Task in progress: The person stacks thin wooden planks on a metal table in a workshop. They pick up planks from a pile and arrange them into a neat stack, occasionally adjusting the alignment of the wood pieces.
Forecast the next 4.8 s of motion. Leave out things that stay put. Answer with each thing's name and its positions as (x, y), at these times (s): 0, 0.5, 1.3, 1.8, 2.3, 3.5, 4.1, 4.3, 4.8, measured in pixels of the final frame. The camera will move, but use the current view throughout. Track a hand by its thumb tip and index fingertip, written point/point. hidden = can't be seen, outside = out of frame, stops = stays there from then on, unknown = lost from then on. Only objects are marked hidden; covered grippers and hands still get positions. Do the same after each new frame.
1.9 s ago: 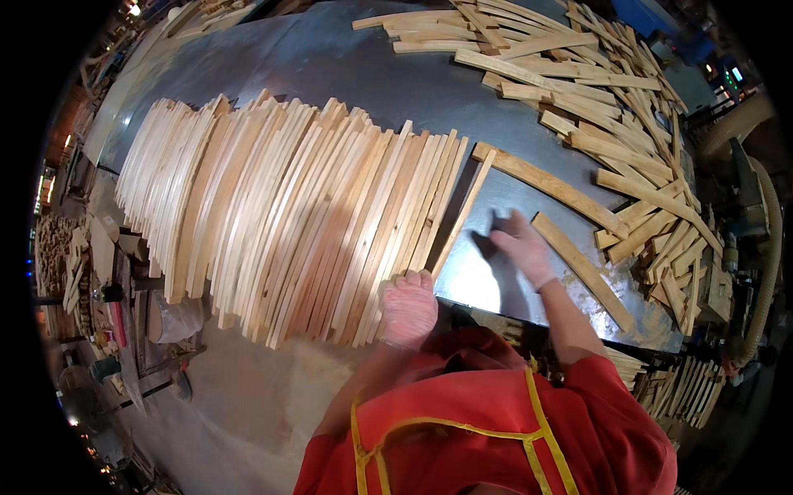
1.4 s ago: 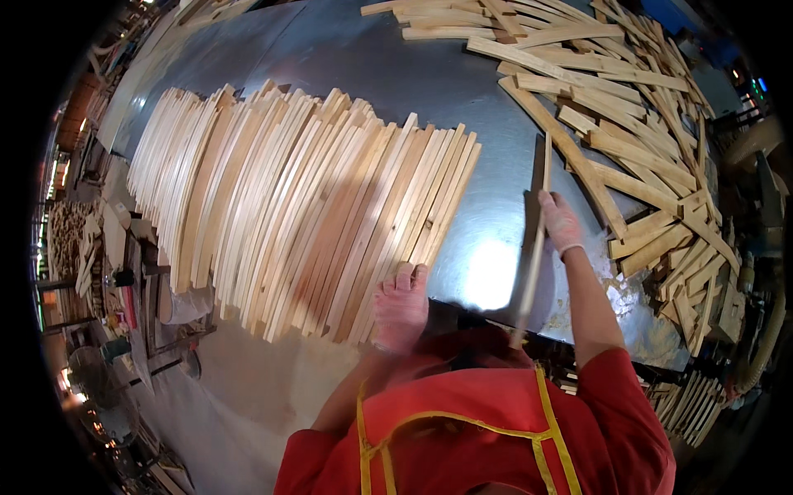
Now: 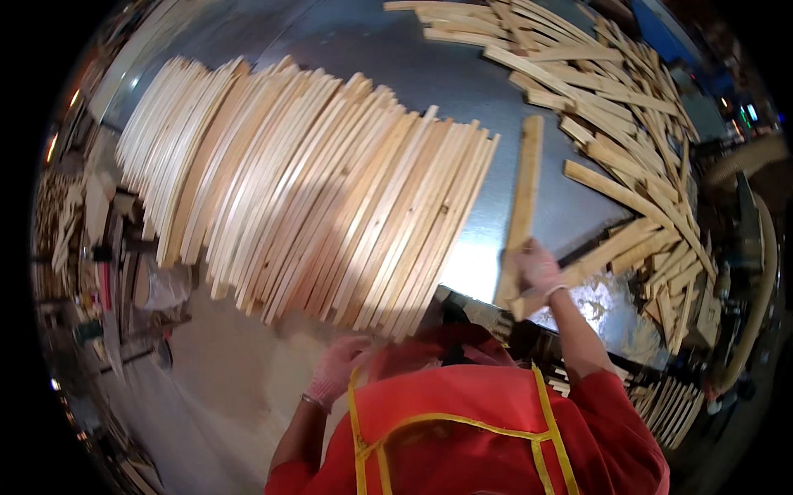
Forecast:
thin wooden plank: (523, 210) (477, 212) (450, 227) hidden hidden hidden hidden hidden hidden
thin wooden plank: (589, 264) (536, 284) (469, 233) (488, 209) stops
thin wooden plank: (622, 193) (622, 193) (622, 193) (622, 193) (622, 193) (622, 193) (542, 115) (539, 165) (566, 130)
thin wooden plank: hidden hidden hidden (434, 207) (445, 170) (363, 226) (363, 226) (365, 214) hidden
left hand: (371, 351)/(369, 340) (456, 282)/(454, 256) (327, 289)/(324, 263) (443, 295)/(435, 263) (442, 201)/(439, 197) (443, 285)/(447, 256) (403, 295)/(400, 276) (370, 280)/(366, 259) (331, 267)/(319, 234)
right hand: (514, 253)/(521, 251) (553, 266)/(577, 256) (474, 211)/(478, 196) (489, 148)/(484, 132) (477, 253)/(474, 231) (497, 203)/(499, 194) (561, 169)/(552, 172) (560, 228)/(538, 225) (434, 316)/(442, 293)

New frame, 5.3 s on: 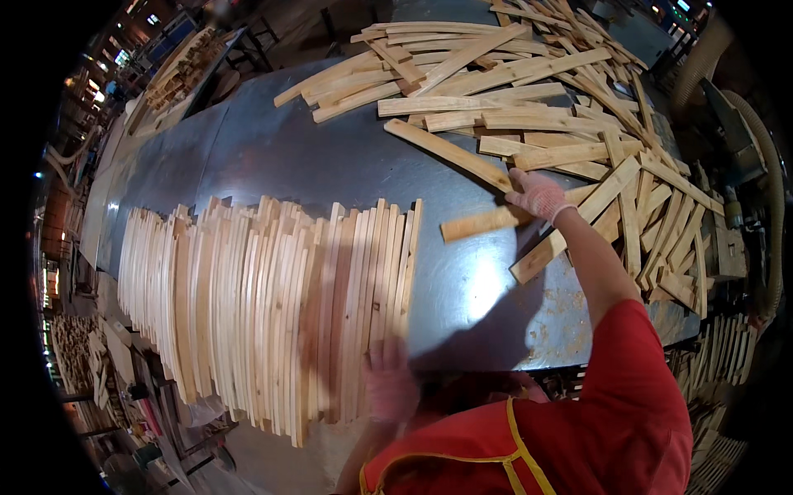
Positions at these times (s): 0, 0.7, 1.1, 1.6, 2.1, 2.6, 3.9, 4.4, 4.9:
thin wooden plank: (452, 153) (420, 348) (384, 291) hidden hidden hidden hidden hidden hidden
thin wooden plank: (514, 215) (514, 215) (514, 215) (514, 215) (514, 215) (514, 215) (512, 264) (506, 293) (429, 326)
thin wooden plank: (580, 219) (580, 219) (559, 244) (442, 367) (388, 331) (346, 337) hidden hidden hidden
thin wooden plank: hidden (652, 184) (652, 184) (652, 184) (421, 241) (454, 307) (421, 294) (427, 299) (387, 298)
left hand: (411, 371)/(400, 341) (410, 377)/(406, 353) (371, 348)/(357, 339) (318, 360)/(298, 336) (414, 371)/(408, 347) (378, 380)/(357, 351) (420, 359)/(411, 334) (424, 352)/(418, 334) (394, 369)/(388, 336)
right hand: (510, 195)/(518, 179) (472, 356)/(460, 340) (551, 231)/(580, 216) (476, 338)/(461, 308) (456, 250)/(455, 214) (452, 324)/(461, 308) (528, 272)/(514, 237) (522, 247)/(518, 245) (437, 288)/(440, 283)

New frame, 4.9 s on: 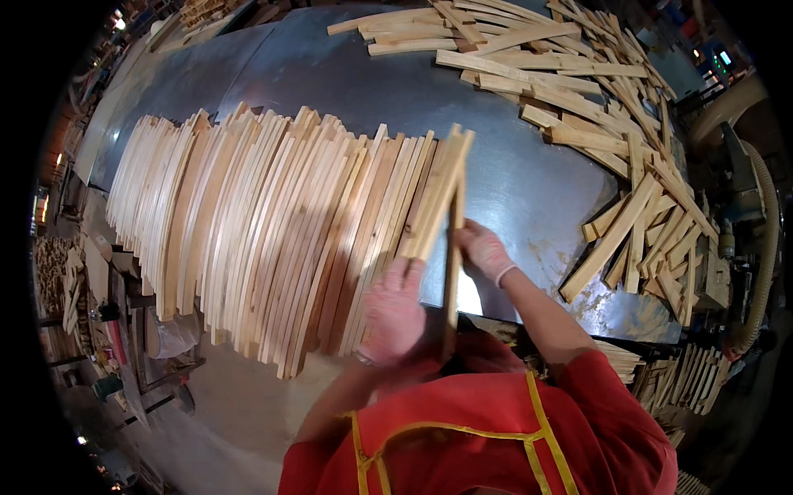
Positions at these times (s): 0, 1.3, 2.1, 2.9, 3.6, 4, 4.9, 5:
thin wooden plank: (611, 238) (445, 206) (425, 225) hidden hidden hidden hidden hidden
thin wooden plank: hidden hidden hidden (407, 196) (435, 253) (409, 206) (402, 209) (410, 203)
left hand: (411, 300)/(414, 262) (439, 314)/(424, 280) (410, 277)/(401, 257) (394, 265)/(387, 244) (362, 292)/(349, 258) (420, 286)/(396, 259) (406, 250)/(393, 225) (402, 247)/(391, 218)
right hand: (463, 229)/(462, 228) (442, 277)/(456, 241) (449, 141)/(449, 118) (524, 170)/(524, 153) (439, 227)/(440, 211) (437, 225)/(431, 207) (504, 161)/(495, 145) (524, 144)/(517, 130)

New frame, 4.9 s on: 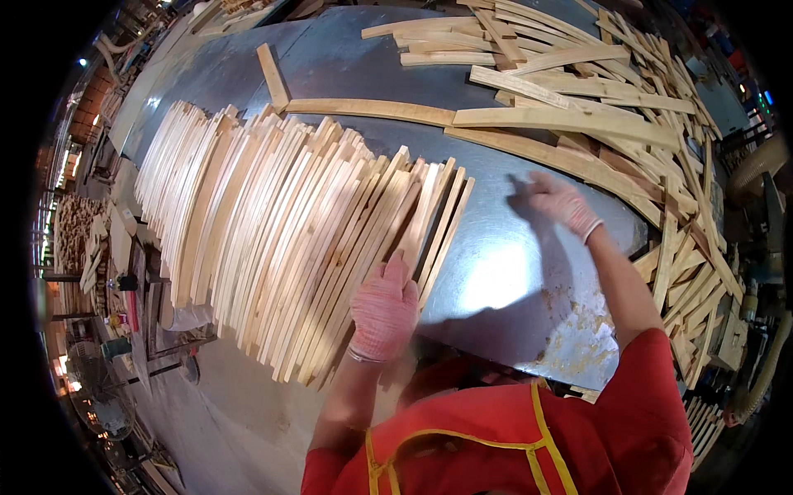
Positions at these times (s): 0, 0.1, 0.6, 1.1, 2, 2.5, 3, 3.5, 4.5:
thin wooden plank: (413, 241) (421, 237) (416, 260) (396, 276) hidden hidden hidden hidden hidden
thin wooden plank: (555, 157) (559, 161) (437, 266) (425, 291) hidden hidden hidden hidden hidden
small bunch of wooden planks: hidden hidden hidden hidden (408, 290) (514, 290) (426, 283) hidden hidden
thin wooden plank: hidden hidden hidden hidden (416, 340) (442, 274) hidden hidden hidden
large bundle of wooden planks: (335, 254) (335, 254) (335, 254) (335, 254) (335, 254) (335, 254) (335, 254) (325, 237) (283, 136)
left hand: (410, 284)/(401, 256) (406, 281)/(400, 250) (394, 319)/(377, 278) (371, 319)/(366, 298) (332, 368)/(317, 347) (430, 371)/(433, 353) (372, 368)/(359, 346) (245, 249)/(231, 236) (174, 185)/(178, 155)
right hand: (531, 200)/(526, 180) (558, 180)/(554, 164) (498, 253)/(489, 226) (419, 297)/(428, 268) (410, 266)/(429, 257) (531, 260)/(534, 267) (450, 268)/(464, 238) (370, 257)/(416, 246) (252, 208)/(335, 129)

